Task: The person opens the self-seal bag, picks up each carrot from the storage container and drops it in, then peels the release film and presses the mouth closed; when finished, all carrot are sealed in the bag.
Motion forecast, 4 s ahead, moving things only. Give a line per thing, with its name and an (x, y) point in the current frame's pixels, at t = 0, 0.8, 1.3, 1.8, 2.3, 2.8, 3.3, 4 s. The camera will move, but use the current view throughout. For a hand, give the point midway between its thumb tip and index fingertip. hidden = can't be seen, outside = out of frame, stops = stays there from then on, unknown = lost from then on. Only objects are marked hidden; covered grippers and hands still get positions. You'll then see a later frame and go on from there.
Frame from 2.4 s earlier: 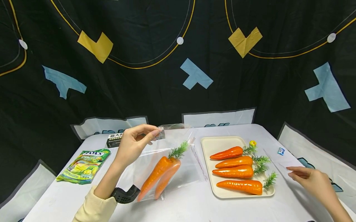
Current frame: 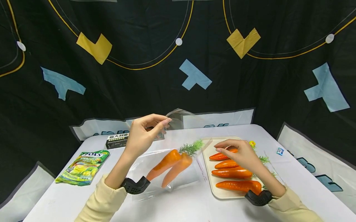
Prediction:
clear bag with two carrots: (171, 156) (175, 156) (177, 160) (175, 166) (175, 169) stops
left hand: (164, 122) (160, 124) (145, 139) (143, 144) (141, 147) (141, 149) (139, 148) (145, 152)
right hand: (212, 148) (203, 145) (204, 142) (199, 144) (202, 145) (204, 152) (205, 152) (200, 154)

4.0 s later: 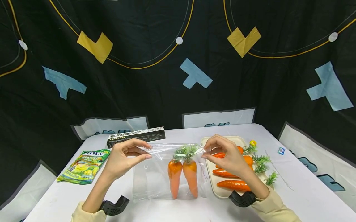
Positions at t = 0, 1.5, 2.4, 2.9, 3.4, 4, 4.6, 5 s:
clear bag with two carrots: (175, 171) (130, 177) (85, 185) (85, 189) (82, 191) (73, 201) stops
left hand: (146, 151) (91, 146) (64, 156) (71, 158) (75, 159) (113, 144) (152, 153) (172, 160)
right hand: (200, 153) (151, 142) (113, 166) (112, 176) (114, 180) (144, 171) (183, 156) (194, 154)

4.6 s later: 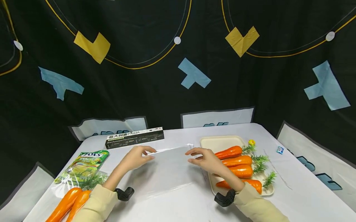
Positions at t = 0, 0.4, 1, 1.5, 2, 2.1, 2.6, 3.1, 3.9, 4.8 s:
left hand: (151, 154) (170, 161) (174, 171) (177, 173) (176, 172) (176, 171) (179, 165) (179, 160) (169, 147) (172, 150)
right hand: (182, 157) (193, 154) (194, 156) (193, 159) (192, 160) (192, 161) (192, 162) (191, 164) (195, 165) (212, 150)

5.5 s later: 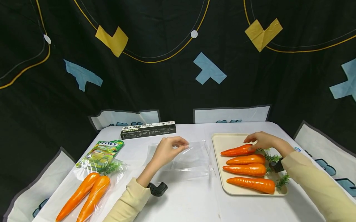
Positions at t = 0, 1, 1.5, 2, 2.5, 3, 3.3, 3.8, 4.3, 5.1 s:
orange carrot with green top: (239, 150) (239, 139) (235, 143) (223, 155) (206, 160) (196, 161) (192, 161) (191, 161) (190, 163) (183, 161)
right hand: (240, 146) (242, 139) (238, 144) (226, 156) (210, 160) (199, 161) (195, 161) (193, 161) (206, 163) (198, 159)

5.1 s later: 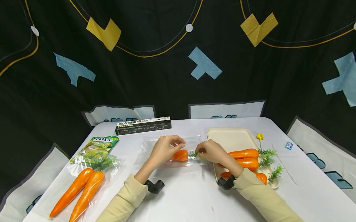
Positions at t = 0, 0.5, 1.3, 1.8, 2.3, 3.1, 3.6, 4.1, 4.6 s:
orange carrot with green top: (243, 154) (243, 154) (243, 154) (243, 154) (239, 157) (239, 155) (233, 147) (211, 155) (193, 161)
right hand: (192, 155) (188, 154) (219, 151) (238, 151) (245, 153) (244, 152) (238, 145) (217, 151) (201, 158)

